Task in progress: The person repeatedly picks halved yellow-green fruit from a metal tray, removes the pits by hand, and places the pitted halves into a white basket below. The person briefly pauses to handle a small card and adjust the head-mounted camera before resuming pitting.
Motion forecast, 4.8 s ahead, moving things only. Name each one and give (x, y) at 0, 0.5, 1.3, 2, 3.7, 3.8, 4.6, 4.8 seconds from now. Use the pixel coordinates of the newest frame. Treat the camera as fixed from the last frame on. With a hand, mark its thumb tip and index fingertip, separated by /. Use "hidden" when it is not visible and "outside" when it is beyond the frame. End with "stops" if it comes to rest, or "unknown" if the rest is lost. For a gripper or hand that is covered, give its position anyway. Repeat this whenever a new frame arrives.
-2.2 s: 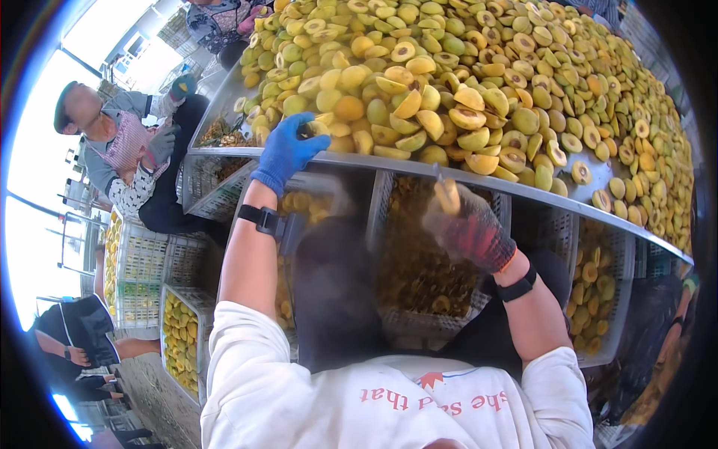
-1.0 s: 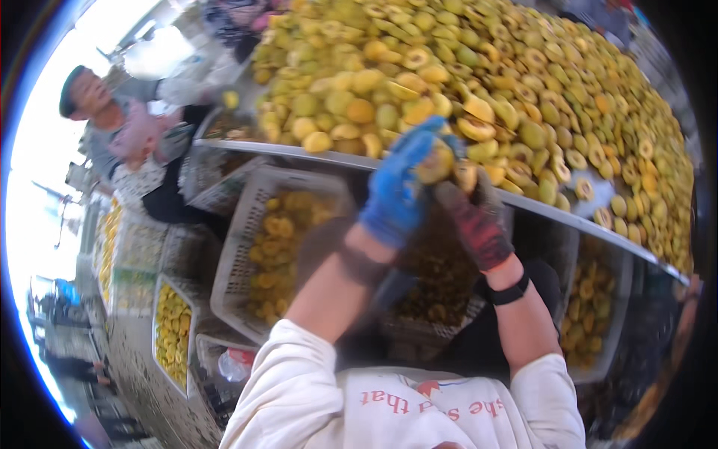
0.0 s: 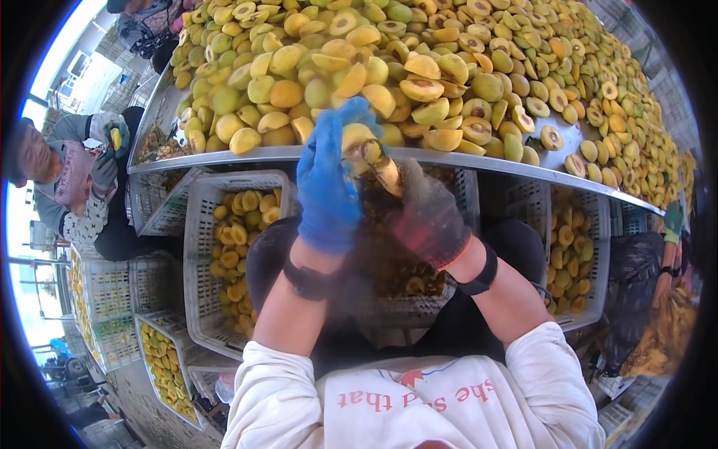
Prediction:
wooden-handled pitting knife: (386, 173) (379, 183) (374, 209) (372, 201) (410, 239) (410, 236) (390, 194) (400, 179)
yellow-green fruit half: (358, 147) (364, 154) (375, 179) (369, 170) (227, 256) (230, 263) hidden hidden
left hand: (333, 122)/(361, 107) (334, 127)/(363, 115) (377, 137)/(395, 157) (348, 127)/(388, 142) (219, 185)/(212, 167) (229, 177)/(217, 158) (315, 138)/(297, 125) (308, 119)/(291, 124)
right hand: (382, 201)/(391, 165) (361, 216)/(359, 190) (362, 249)/(359, 240) (357, 243)/(357, 229) (406, 277)/(399, 258) (406, 273)/(399, 256) (380, 233)/(383, 216) (383, 208)/(380, 193)

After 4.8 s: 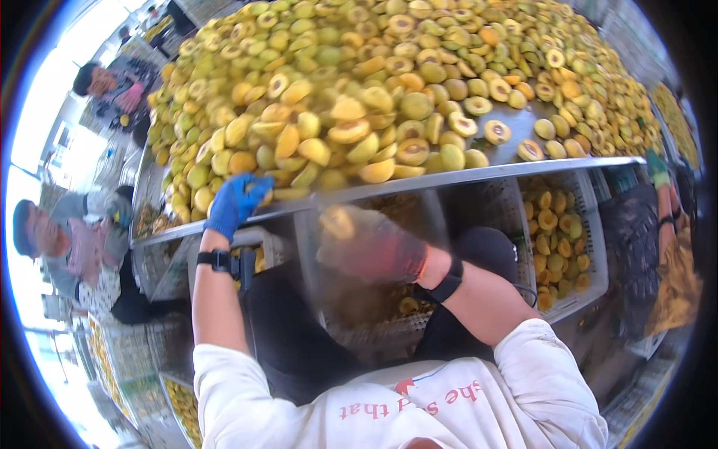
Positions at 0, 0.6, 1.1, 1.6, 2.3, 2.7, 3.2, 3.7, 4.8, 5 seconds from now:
wooden-handled pitting knife: (335, 221) (327, 210) (317, 225) (321, 255) (358, 280) (351, 241) (334, 207) (325, 214) stops
yellow-green fruit half: (264, 196) (291, 200) (301, 201) (307, 223) hidden hidden hidden hidden hidden hidden
yellow-green fruit half: hidden hidden hidden hidden hidden hidden hidden (288, 196) (303, 197) (304, 201)
left hand: (265, 181)/(255, 187) (262, 182)/(290, 158) (270, 189)/(295, 170) (282, 189)/(327, 190) (329, 236)/(325, 220) (302, 183)/(264, 165) (308, 181)/(268, 168) (246, 176)/(285, 154) (270, 188)/(287, 164) (280, 188)/(303, 165)
right hand: (326, 249)/(320, 237) (312, 239)/(315, 210) (306, 255)/(305, 244) (321, 264)/(311, 264) (377, 295)/(360, 273) (357, 262)/(360, 238) (322, 238)/(331, 209) (318, 245)/(318, 211) (322, 229)/(320, 209) (316, 248)/(309, 228)

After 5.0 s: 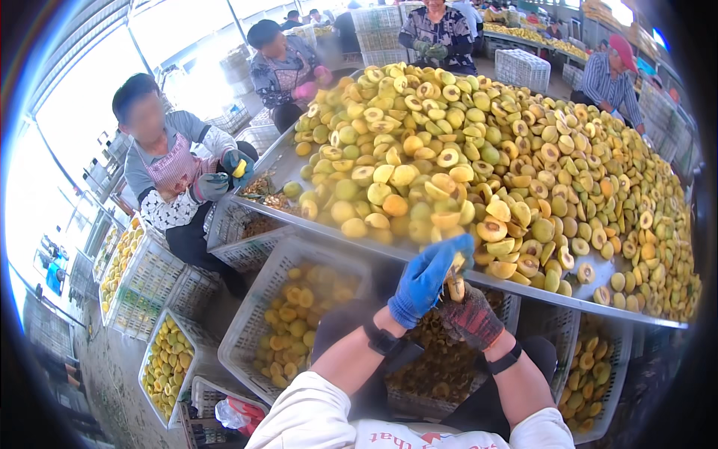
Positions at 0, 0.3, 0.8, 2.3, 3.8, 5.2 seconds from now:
wooden-handled pitting knife: (455, 285) (453, 283) (443, 296) (450, 293) (445, 294) (446, 338)
yellow-green fruit half: hidden hidden hidden (343, 211) (437, 280) hidden
left hand: (448, 246)/(466, 237) (440, 244)/(459, 238) (452, 241)/(466, 256) (345, 198)/(352, 207) (441, 268)/(448, 249) (346, 254)/(340, 235)
right hand: (434, 303)/(435, 286) (431, 303)/(429, 295) (427, 321)/(422, 320) (430, 315)/(435, 301) (456, 307)/(461, 297) (442, 366)/(445, 347)

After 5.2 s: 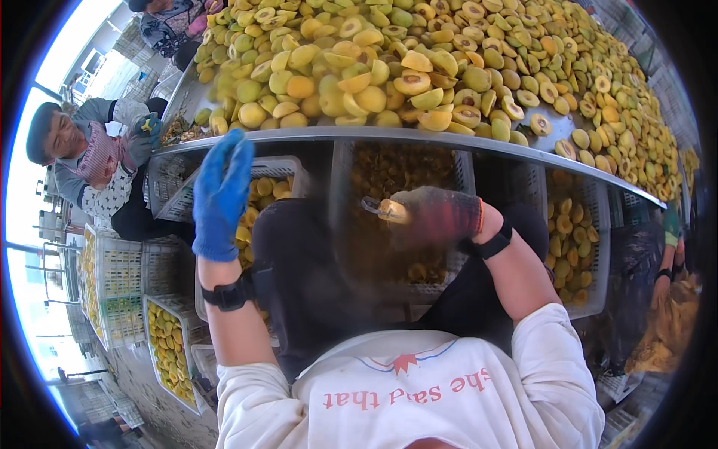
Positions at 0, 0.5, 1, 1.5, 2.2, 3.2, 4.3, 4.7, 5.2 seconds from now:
wooden-handled pitting knife: (389, 210) (396, 153) (405, 118) (390, 141) (387, 151) (377, 174) (408, 167) (428, 112) (394, 143)
yellow-green fruit half: hidden hidden (386, 105) (367, 119) (372, 128) (376, 147) hidden hidden hidden
yellow-green fruit half: hidden hidden hidden hidden hidden hidden (320, 113) (396, 125) (364, 121)
left hand: (247, 149)/(241, 134) (359, 117)/(333, 105) (374, 103)/(383, 82) (361, 119)/(368, 84) (349, 97)/(382, 104) (375, 105)/(393, 140) (329, 111)/(321, 107) (391, 131)/(389, 87) (354, 104)/(373, 89)
right hand: (394, 243)/(392, 221) (384, 181)/(391, 168) (374, 141)/(380, 124) (391, 161)/(399, 134) (396, 169)/(398, 149) (375, 203)/(374, 206) (404, 189)/(415, 171) (410, 132)/(396, 122) (377, 164)/(391, 132)

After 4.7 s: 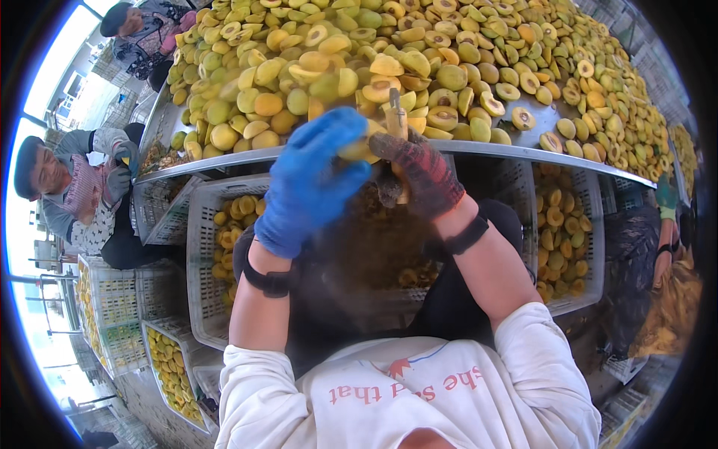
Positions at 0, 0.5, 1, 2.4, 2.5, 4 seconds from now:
wooden-handled pitting knife: (396, 123) (365, 157) (351, 160) (349, 203) (356, 210) (330, 241)
yellow-green fruit half: (361, 143) (331, 139) (330, 141) (324, 144) (318, 143) (298, 261)
left hand: (357, 149)/(350, 102) (317, 122)/(338, 102) (314, 134)/(326, 112) (317, 120)/(352, 111) (307, 136)/(332, 114) (295, 262)/(281, 225)
right hand: (378, 148)/(363, 137) (349, 181)/(361, 146) (338, 184)/(343, 163) (352, 233)/(344, 224) (359, 241)/(352, 226) (323, 277)/(325, 264)

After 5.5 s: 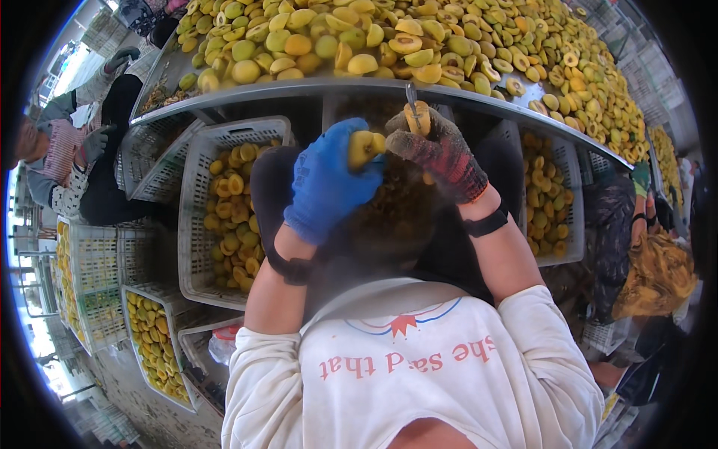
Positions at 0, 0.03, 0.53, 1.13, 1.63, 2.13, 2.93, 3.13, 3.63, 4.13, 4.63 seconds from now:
wooden-handled pitting knife: (416, 116) (416, 114) (395, 119) (433, 115) (430, 52) (418, 85) (396, 71) (404, 70) (380, 91) (377, 99) (374, 106)
yellow-green fruit half: (365, 148) (365, 148) (369, 163) (193, 184) hidden hidden hidden hidden hidden hidden hidden
yellow-green fruit half: hidden hidden hidden hidden hidden (285, 57) (374, 66) (378, 60) (371, 66) (374, 72) (379, 75)
left hand: (374, 159)/(363, 126) (373, 160)/(363, 127) (374, 174)/(362, 149) (202, 191)/(198, 177) (256, 84)/(245, 76) (279, 47)/(278, 57) (373, 63)/(371, 35) (377, 61)/(376, 36) (355, 48)/(372, 46) (361, 50)/(378, 51) (372, 51)/(392, 58)
right hand: (386, 142)/(388, 127) (387, 141)/(389, 125) (389, 133)/(397, 116) (414, 137)/(415, 123) (411, 77)/(419, 59) (399, 106)/(406, 86) (379, 80)/(383, 72) (380, 87)/(392, 73) (369, 108)/(378, 90) (360, 118)/(357, 107) (364, 130)/(360, 131)

